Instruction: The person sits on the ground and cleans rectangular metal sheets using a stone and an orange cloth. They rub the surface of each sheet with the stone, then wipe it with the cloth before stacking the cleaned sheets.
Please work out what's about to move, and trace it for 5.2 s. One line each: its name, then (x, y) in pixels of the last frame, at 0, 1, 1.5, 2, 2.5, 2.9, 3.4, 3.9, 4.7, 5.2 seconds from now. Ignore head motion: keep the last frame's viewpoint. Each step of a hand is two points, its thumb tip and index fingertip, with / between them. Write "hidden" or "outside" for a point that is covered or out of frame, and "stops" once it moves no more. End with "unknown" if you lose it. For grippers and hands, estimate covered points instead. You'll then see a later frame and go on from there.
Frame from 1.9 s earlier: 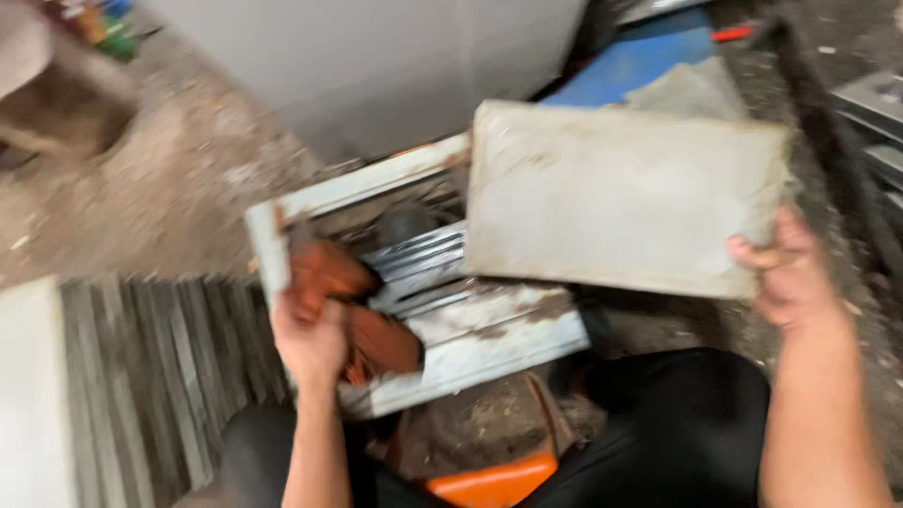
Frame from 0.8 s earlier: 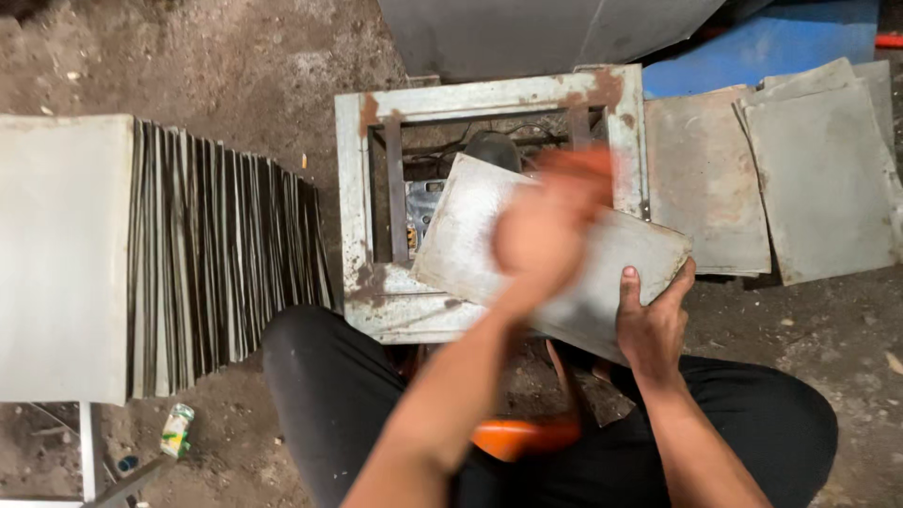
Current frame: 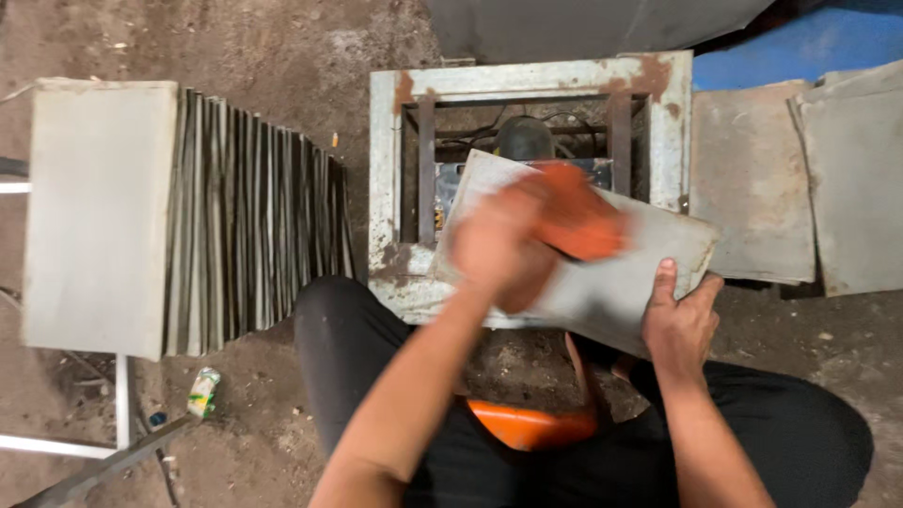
orange cloth: (557, 223) (598, 256) (643, 226) (631, 266) (609, 242) (486, 192) (458, 199) (538, 195) (588, 226) (630, 203)
rectangular metal sheet: (576, 254) (577, 249) (568, 252) (562, 257) (561, 258) (565, 257) (562, 253) (566, 253) (535, 231) (537, 235)
left hand: (534, 240)/(537, 194) (564, 259)/(569, 231) (612, 239)/(629, 203) (606, 294)/(609, 250) (623, 279)/(628, 235) (479, 199)/(469, 168) (452, 197)/(445, 163) (513, 214)/(519, 172) (470, 284)/(436, 193) (470, 289)/(433, 196)
right hand: (665, 268)/(706, 276) (672, 262)/(700, 268) (671, 264)/(695, 270) (665, 270)/(692, 268) (665, 261)/(688, 257) (667, 258)/(692, 262) (670, 256)/(704, 253) (674, 257)/(690, 262) (500, 230)/(525, 180) (567, 176)/(587, 165)

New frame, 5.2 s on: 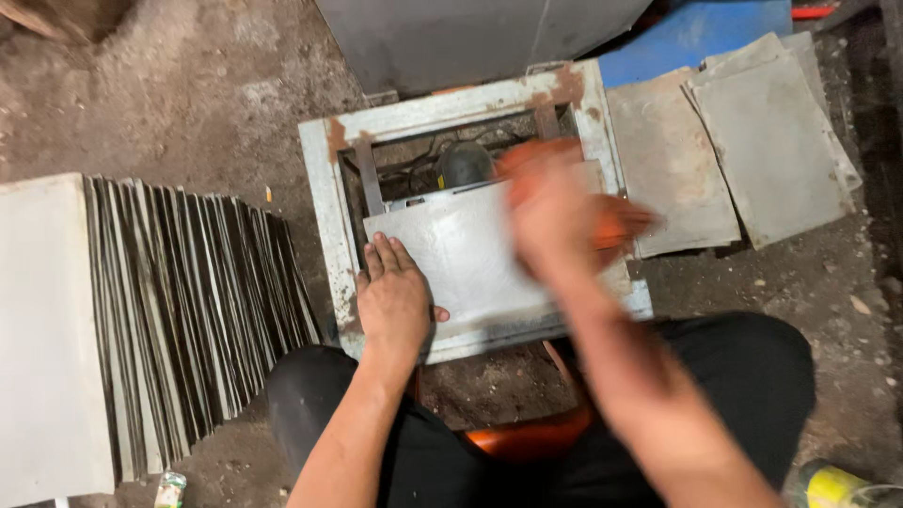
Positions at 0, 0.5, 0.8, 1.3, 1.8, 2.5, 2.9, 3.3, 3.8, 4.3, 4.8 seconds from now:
orange cloth: (576, 205) (587, 231) (598, 252) (546, 306) (680, 276) (640, 282) (441, 250) (639, 214) (409, 269) (429, 358) (306, 328)
rectangular metal sheet: (497, 251) (490, 259) (480, 270) (477, 268) (486, 265) (496, 262) (498, 258) (492, 259) (497, 256) (499, 225) (529, 252)
left hand: (444, 319)/(386, 235) (426, 305)/(388, 234) (407, 316)/(373, 236) (409, 317)/(380, 246) (455, 269)/(446, 176) (417, 333)/(375, 225) (420, 334)/(374, 250) (437, 313)/(377, 245) (438, 301)/(336, 249) (416, 396)/(404, 317) (267, 394)/(233, 311)
right hand: (512, 191)/(528, 176) (530, 226)/(540, 192) (558, 261)/(560, 224) (522, 309)/(518, 284) (692, 235)/(717, 215) (629, 256)/(662, 225) (371, 261)/(377, 216) (617, 165)/(655, 136) (490, 284)/(491, 202) (489, 211)/(516, 148) (535, 322)/(513, 299)

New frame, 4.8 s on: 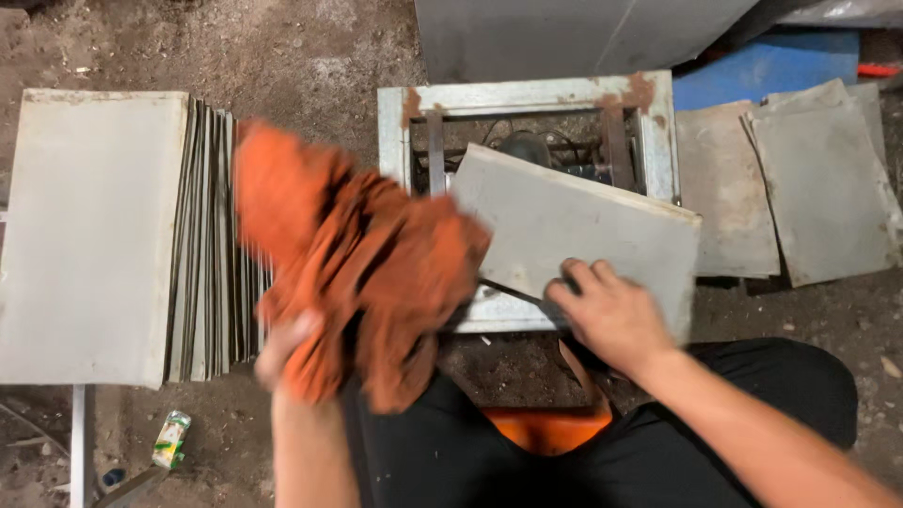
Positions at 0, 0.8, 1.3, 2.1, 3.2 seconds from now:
orange cloth: (364, 268) (600, 271) (604, 293) (450, 223) (438, 209)
rectangular metal sheet: (576, 243) (544, 239) (545, 241) (546, 245) (550, 247)
left hand: (324, 318)/(300, 243) (600, 316)/(609, 275) (591, 317)/(608, 298) (470, 233)/(448, 207) (449, 222)/(427, 182)
right hand: (570, 312)/(553, 286) (636, 257)/(692, 214) (653, 243)/(688, 210) (655, 245)/(686, 211) (656, 246)/(675, 210)

